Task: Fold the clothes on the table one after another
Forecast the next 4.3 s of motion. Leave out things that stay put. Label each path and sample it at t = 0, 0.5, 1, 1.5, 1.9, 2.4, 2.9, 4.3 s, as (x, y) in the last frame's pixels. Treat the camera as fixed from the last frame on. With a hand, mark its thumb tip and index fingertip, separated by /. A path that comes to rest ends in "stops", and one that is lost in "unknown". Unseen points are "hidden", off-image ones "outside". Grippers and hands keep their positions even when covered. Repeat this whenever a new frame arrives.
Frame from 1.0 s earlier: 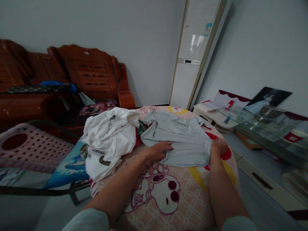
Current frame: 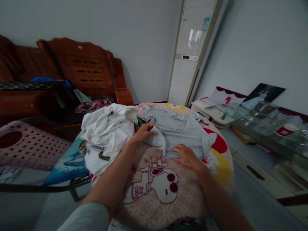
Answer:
left hand: (158, 134)/(158, 131) (150, 123)/(147, 121) stops
right hand: (176, 158)/(173, 153) (186, 156)/(180, 152) (173, 153)/(174, 141) (177, 147)/(175, 143) (173, 146)/(171, 136) (174, 142)/(172, 136) (173, 145)/(171, 133) (184, 144)/(181, 142)

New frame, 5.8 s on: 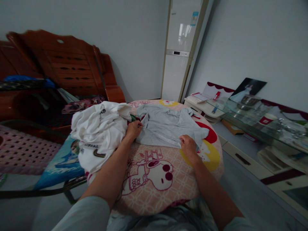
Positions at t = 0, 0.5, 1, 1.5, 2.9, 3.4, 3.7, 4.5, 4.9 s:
light gray T-shirt: (170, 126) (169, 127) (169, 127) (169, 126) (169, 136) (166, 135) (167, 137) (170, 138) (170, 139)
left hand: (142, 127)/(143, 127) (141, 127)/(143, 127) (141, 126)/(143, 126) (142, 125)/(143, 125) (157, 141)/(156, 145) (151, 133)/(149, 134) (150, 134)/(150, 135) (156, 135)/(160, 131) (160, 137)/(163, 131)
right hand: (183, 142)/(178, 140) (177, 146)/(175, 147) (180, 140)/(179, 142) (181, 142)/(180, 144) (176, 156)/(179, 160) (167, 151)/(164, 152) (203, 133)/(204, 131) (185, 123)/(185, 124) (174, 110)/(171, 112)

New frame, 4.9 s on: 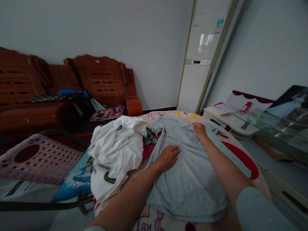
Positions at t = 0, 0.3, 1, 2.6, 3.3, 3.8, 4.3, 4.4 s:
left hand: (178, 158)/(182, 151) (178, 158)/(182, 151) (178, 157)/(181, 154) (158, 135)/(156, 129) unknown
right hand: (194, 125)/(191, 126) (190, 126)/(190, 123) (188, 116)/(189, 117) (174, 149)/(173, 142) stops

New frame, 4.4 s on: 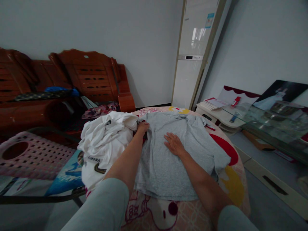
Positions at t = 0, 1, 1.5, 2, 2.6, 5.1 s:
left hand: (148, 126)/(150, 125) (146, 135)/(149, 131) (140, 156)/(138, 154) (136, 158)/(135, 157) (153, 143)/(155, 141) unknown
right hand: (164, 142)/(164, 136) (165, 143)/(164, 137) (156, 161)/(153, 158) (140, 187)/(141, 187) (132, 205)/(136, 199) (148, 177)/(148, 176)

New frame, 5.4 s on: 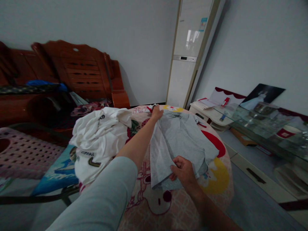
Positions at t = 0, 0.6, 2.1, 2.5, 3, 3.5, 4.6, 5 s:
light gray T-shirt: (180, 148) (183, 148) (177, 146) (168, 149) (169, 150) (170, 150) (169, 149) (170, 152)
left hand: (162, 111)/(160, 106) (175, 118)/(174, 109) unknown
right hand: (171, 167)/(171, 166) (185, 169)/(181, 160) (151, 188)/(150, 188) (135, 201)/(136, 203) (179, 161)/(177, 164) (169, 174)/(166, 171) (169, 168)/(166, 167) (168, 182)/(164, 166)

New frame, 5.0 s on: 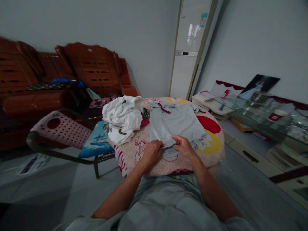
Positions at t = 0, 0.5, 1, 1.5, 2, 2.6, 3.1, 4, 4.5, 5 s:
light gray T-shirt: (175, 126) (175, 126) (174, 126) (173, 127) (172, 128) (173, 128) (174, 129) (176, 132) (174, 132) (172, 133)
left hand: (161, 149)/(163, 147) (156, 150)/(164, 143) (150, 151)/(156, 150) (153, 154)/(152, 156) (183, 143)/(187, 144) (193, 145)/(193, 147) (191, 148)/(196, 147) (187, 128)/(190, 122) (185, 122)/(185, 121) (183, 128)/(181, 120)
right hand: (174, 146)/(171, 137) (174, 139)/(170, 134) (171, 142)/(167, 144) (169, 151)/(168, 152) (199, 133)/(195, 132) (208, 130)/(205, 130) (216, 132)/(211, 131) unknown

